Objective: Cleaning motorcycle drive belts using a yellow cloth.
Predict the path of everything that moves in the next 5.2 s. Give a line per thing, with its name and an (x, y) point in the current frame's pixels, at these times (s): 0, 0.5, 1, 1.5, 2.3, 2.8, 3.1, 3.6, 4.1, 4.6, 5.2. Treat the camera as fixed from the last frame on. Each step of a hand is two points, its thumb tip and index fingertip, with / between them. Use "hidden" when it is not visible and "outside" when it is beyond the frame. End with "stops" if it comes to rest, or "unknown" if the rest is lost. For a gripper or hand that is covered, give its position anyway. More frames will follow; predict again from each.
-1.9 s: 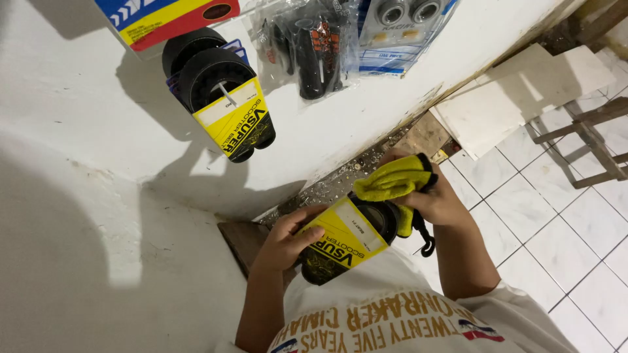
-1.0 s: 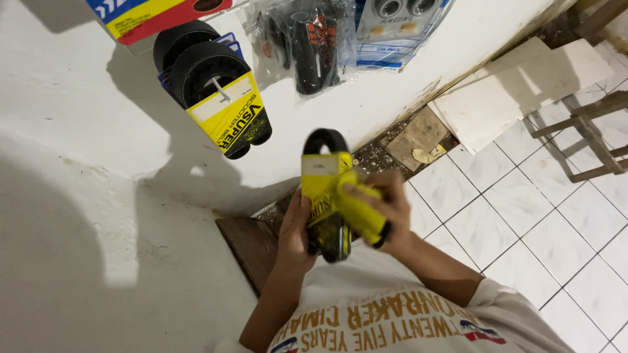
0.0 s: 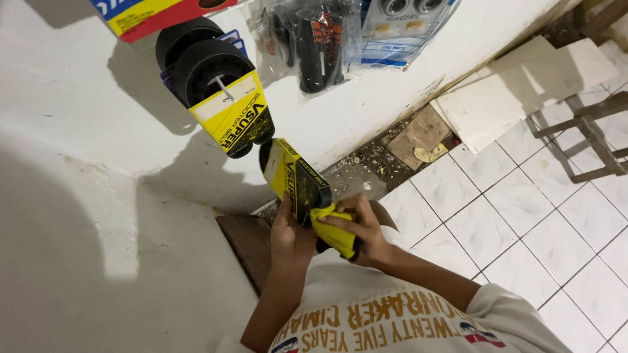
black drive belt in yellow sleeve: (293, 181) (301, 182) (300, 185) (295, 198) (298, 197) (294, 191) (304, 196) (314, 198) (323, 203) (326, 195) (328, 192)
yellow cloth with black trim: (335, 230) (332, 236) (341, 237) (371, 198) (347, 219) (326, 239) (351, 200) (349, 197) (354, 199) (327, 233) (330, 232)
left hand: (285, 195)/(302, 183) (291, 197)/(307, 187) (306, 202)/(312, 189) (309, 219)/(299, 198) (267, 221)/(299, 182) (267, 218)/(298, 187) (278, 219)/(293, 196) (282, 214)/(312, 194) (298, 217)/(315, 197) (297, 212)/(322, 200) (306, 215)/(327, 205)
right hand: (331, 239)/(323, 216) (326, 241)/(317, 232) (334, 237)/(329, 223) (366, 205)/(380, 180) (341, 227)/(350, 206) (329, 239)/(321, 221) (344, 208)/(345, 175) (343, 205)/(347, 171) (342, 204)/(355, 176) (322, 229)/(315, 212) (330, 238)/(316, 218)

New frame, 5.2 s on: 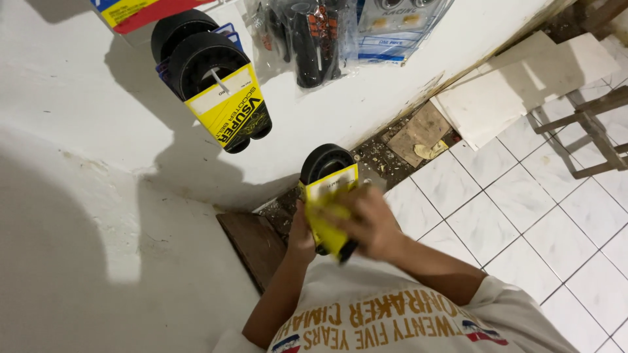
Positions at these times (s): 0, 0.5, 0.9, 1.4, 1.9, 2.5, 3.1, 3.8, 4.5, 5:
black drive belt in yellow sleeve: (330, 186) (325, 206) (328, 211) (332, 209) (333, 204) (322, 212) (321, 201) (324, 212) (321, 211) (325, 202)
yellow cloth with black trim: (332, 225) (345, 199) (343, 193) (344, 185) (360, 171) (331, 203) (351, 197) (333, 193) (336, 206) (354, 183)
left hand: (308, 210)/(328, 199) (304, 203)/(334, 202) (310, 208)/(335, 201) (319, 214)/(327, 200) (301, 207)/(328, 199) (307, 208)/(327, 201) (289, 205)/(318, 196) (305, 210)/(326, 201) (313, 210)/(329, 203) (295, 208)/(317, 199)
right hand: (332, 231)/(318, 211) (332, 206)/(336, 179) (327, 202)/(334, 171) (324, 200)/(340, 158) (352, 177)/(357, 139) (318, 208)/(323, 182) (340, 200)/(344, 169) (323, 202)/(328, 168) (316, 223)/(324, 184) (344, 181)/(351, 150)

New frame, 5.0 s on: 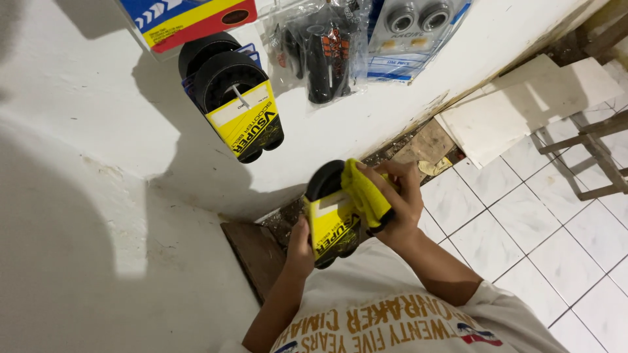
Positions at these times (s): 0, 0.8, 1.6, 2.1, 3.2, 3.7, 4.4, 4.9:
black drive belt in yellow sleeve: (332, 214) (331, 220) (341, 195) (343, 190) (344, 218) (347, 218) (331, 201) (327, 208)
yellow cloth with black trim: (365, 195) (342, 216) (331, 231) (328, 224) (367, 186) (372, 182) (345, 232) (360, 236)
left hand: (303, 219)/(324, 211) (313, 213)/(340, 214) (334, 224)/(336, 218) (338, 226)/(340, 222) (320, 216)/(344, 220) (326, 219)/(347, 215) (320, 221)/(322, 206) (294, 204)/(319, 192)
right hand: (355, 194)/(364, 163) (332, 225)/(337, 194) (323, 236)/(320, 209) (322, 233)/(319, 207) (351, 193)/(369, 159) (359, 190)/(376, 156) (336, 238)/(336, 214) (351, 252)/(349, 217)

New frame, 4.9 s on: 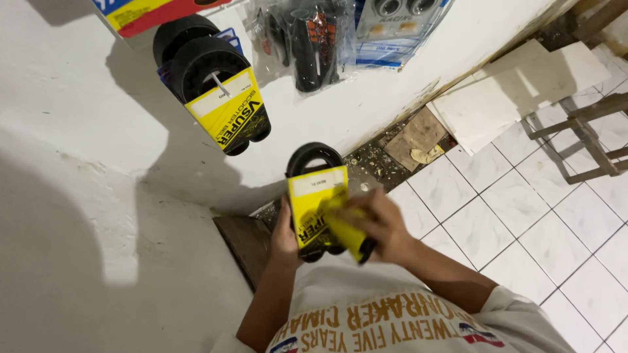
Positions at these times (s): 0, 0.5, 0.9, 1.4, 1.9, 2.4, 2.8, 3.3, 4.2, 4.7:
black drive belt in yellow sleeve: (317, 202) (320, 203) (328, 211) (327, 199) (325, 201) (330, 195) (332, 212) (341, 198) (337, 216) (337, 214)
yellow cloth with black trim: (348, 228) (349, 221) (360, 197) (341, 230) (333, 266) (335, 241) (343, 204) (337, 249) (350, 187) (354, 184)
left hand: (283, 199)/(308, 186) (285, 198)/(309, 189) (298, 202)/(325, 201) (295, 198)/(320, 189) (291, 197)/(318, 187) (297, 198)/(323, 194) (308, 198)/(331, 193) (306, 198)/(331, 194) (310, 204)/(332, 195) (330, 221)/(327, 195)
right hand: (341, 245)/(337, 210) (339, 231)/(339, 199) (352, 205)/(361, 171) (335, 238)/(329, 215) (336, 258)/(319, 251) (331, 246)/(323, 222) (336, 221)/(330, 197) (334, 251)/(317, 244) (339, 201)/(346, 164) (340, 196)/(353, 156)

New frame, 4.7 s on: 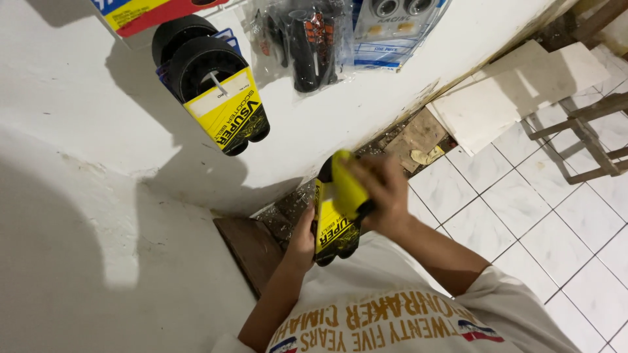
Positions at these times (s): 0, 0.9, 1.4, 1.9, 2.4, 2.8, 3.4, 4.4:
black drive belt in yellow sleeve: (335, 214) (334, 213) (330, 211) (328, 216) (323, 215) (331, 214) (333, 188) (327, 216)
yellow cloth with black trim: (350, 184) (355, 177) (357, 182) (343, 192) (331, 193) (354, 179) (322, 224) (336, 199)
left hand: (328, 221)/(325, 195) (305, 210)/(324, 196) (301, 209)/(322, 196) (306, 215)/(323, 203) (302, 213)/(322, 203) (305, 218)/(323, 205) (310, 214)/(322, 205) (304, 209)/(326, 199)
right hand: (337, 196)/(349, 157) (341, 187)/(354, 156) (354, 187)/(357, 155) (330, 199)/(342, 166) (320, 205)/(330, 167) (338, 186)/(354, 157) (319, 222)/(319, 198) (321, 206)/(329, 173)

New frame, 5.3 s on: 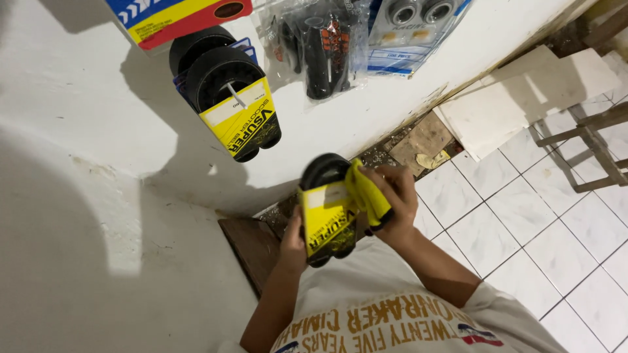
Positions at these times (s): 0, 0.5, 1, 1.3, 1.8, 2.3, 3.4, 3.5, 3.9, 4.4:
black drive belt in yellow sleeve: (328, 210) (336, 190) (315, 204) (333, 216) (338, 217) (344, 220) (334, 217) (335, 198) (331, 214) (323, 211)
yellow cloth with black trim: (369, 194) (326, 224) (351, 207) (350, 193) (365, 182) (377, 190) (357, 207) (334, 243) (358, 212) (360, 227)
left hand: (295, 214)/(311, 201) (314, 220)/(331, 210) (285, 206)/(307, 194) (317, 218)/(329, 205) (309, 218)/(330, 213) (339, 236)/(324, 218) (314, 218)/(328, 203) (303, 210)/(327, 202) (304, 210)/(330, 203) (292, 207)/(313, 198)
right hand: (354, 196)/(363, 169) (311, 226)/(310, 207) (345, 209)/(346, 181) (339, 200)/(346, 167) (346, 193)/(361, 162) (363, 194)/(372, 163) (343, 213)/(354, 182) (333, 235)/(331, 216) (349, 220)/(354, 186) (343, 232)/(350, 204)

